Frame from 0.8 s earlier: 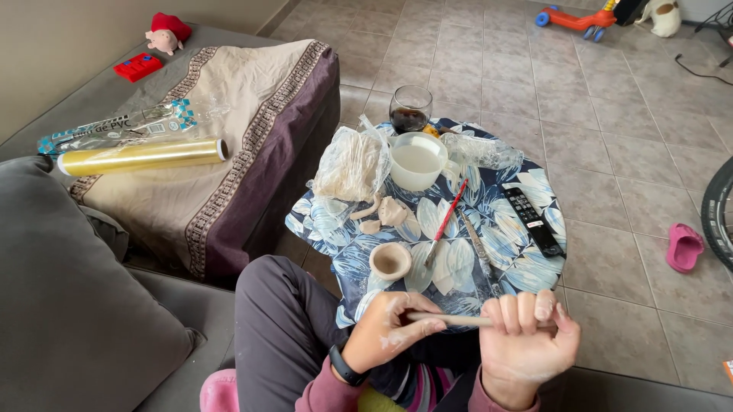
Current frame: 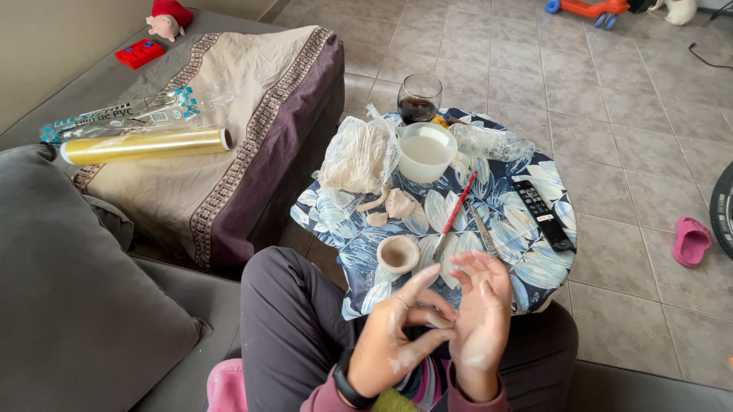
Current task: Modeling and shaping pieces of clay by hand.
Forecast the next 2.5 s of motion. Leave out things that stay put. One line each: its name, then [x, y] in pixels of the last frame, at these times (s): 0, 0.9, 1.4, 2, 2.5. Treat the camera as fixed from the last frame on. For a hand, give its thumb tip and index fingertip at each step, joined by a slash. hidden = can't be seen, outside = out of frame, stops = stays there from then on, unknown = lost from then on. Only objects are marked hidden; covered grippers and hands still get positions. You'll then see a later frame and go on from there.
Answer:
rolled clay coil: [447, 323] [317, 374] hidden hidden [320, 338]
left hand: [448, 339]/[440, 270] [204, 389]/[268, 291] [451, 287]/[455, 242] [489, 394]/[483, 302] [259, 304]/[276, 234]
right hand: [483, 287]/[477, 252] [303, 400]/[301, 374] [402, 360]/[420, 271] [529, 368]/[505, 268] [381, 381]/[323, 332]

